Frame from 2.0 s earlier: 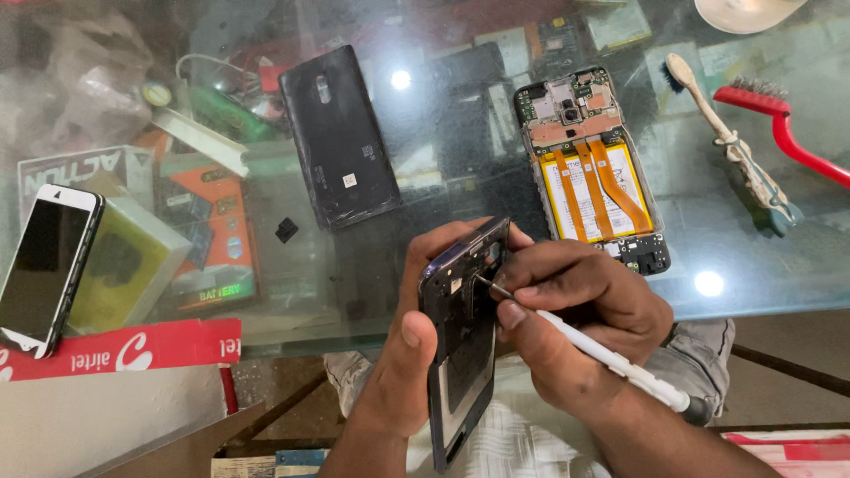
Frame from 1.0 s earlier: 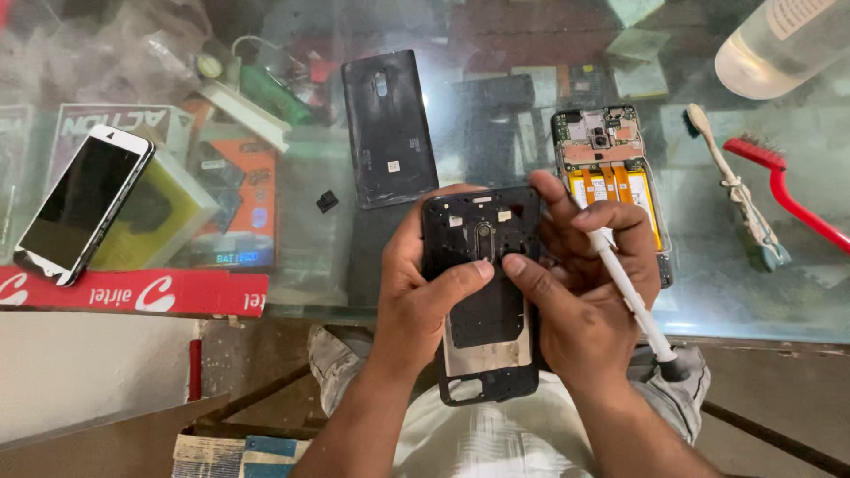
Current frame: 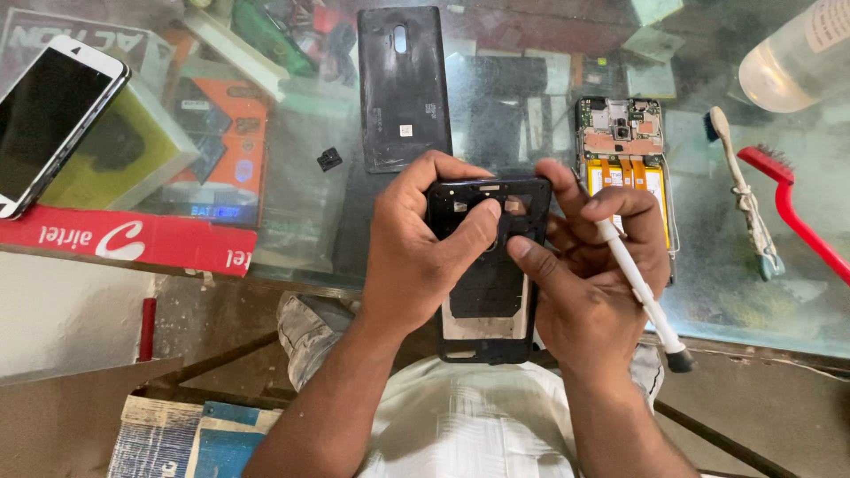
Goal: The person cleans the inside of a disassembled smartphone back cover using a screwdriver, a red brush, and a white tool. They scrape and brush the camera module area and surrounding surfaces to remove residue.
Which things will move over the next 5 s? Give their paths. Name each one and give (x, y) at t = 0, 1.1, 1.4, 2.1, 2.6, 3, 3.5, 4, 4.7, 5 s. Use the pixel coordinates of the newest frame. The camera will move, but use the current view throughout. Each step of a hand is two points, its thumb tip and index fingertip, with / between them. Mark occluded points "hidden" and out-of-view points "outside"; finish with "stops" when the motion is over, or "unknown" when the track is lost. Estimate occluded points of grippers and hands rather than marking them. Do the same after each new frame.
white screwdriver: (637, 283) hidden hidden (642, 375) (607, 330) (614, 326) (617, 327) (610, 329) (600, 339) (682, 372)
left hand: (494, 208)/(486, 189) (491, 211)/(482, 178) (493, 209)/(486, 182) (498, 219)/(491, 187) (507, 229)/(505, 190) (506, 228)/(507, 214) (507, 231)/(502, 221) (505, 234)/(497, 219) (511, 239)/(510, 208) (508, 233)/(506, 209)
right hand: (518, 246)/(591, 208) (596, 283)/(651, 283) (582, 281)/(637, 284) (573, 281)/(621, 297) (538, 267)/(586, 283) (542, 268)/(590, 275) (545, 270)/(593, 277) (539, 266)/(579, 281) (536, 270)/(572, 280) (681, 300)/(629, 245)

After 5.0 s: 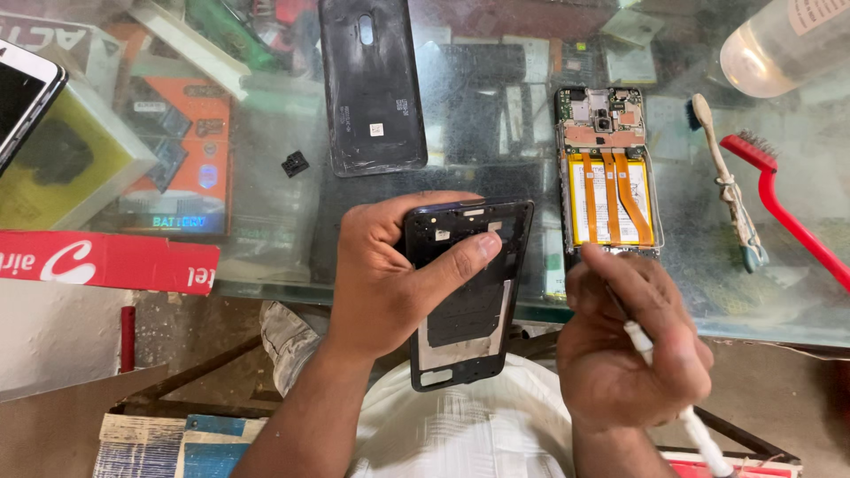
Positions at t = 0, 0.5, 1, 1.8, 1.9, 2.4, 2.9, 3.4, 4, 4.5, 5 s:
white screwdriver: (668, 382) (606, 299) (678, 341) (660, 241) (650, 252) (642, 248) (642, 258) (606, 251) (615, 262) (611, 254) (618, 256)
right hand: (666, 308)/(612, 251) (543, 247)/(562, 218) (593, 278)/(625, 291) (564, 221)/(606, 205) (572, 220)/(632, 204) (624, 239)/(689, 195) (618, 244)/(760, 191) (628, 263)/(629, 221) (583, 260)/(618, 213) (587, 239)/(644, 204) (593, 266)/(673, 231)

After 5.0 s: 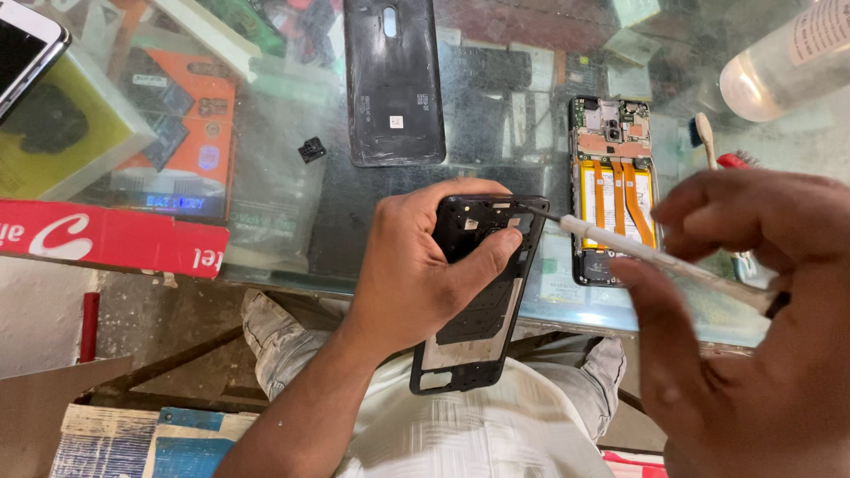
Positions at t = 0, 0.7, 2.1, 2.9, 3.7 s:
black phone inner frame: (475, 295) (477, 296) (486, 294) (534, 276) (515, 264)
white screwdriver: (651, 255) (647, 257) (587, 327) (608, 318) (650, 334)
left hand: (514, 237)/(504, 210) (515, 238)/(506, 211) (516, 232)/(506, 203) (504, 231)/(481, 176) (517, 258)/(506, 196)
right hand: (623, 264)/(708, 233) (645, 244)/(737, 219) (547, 322)/(556, 291) (550, 335)/(609, 274) (658, 362)/(665, 327)

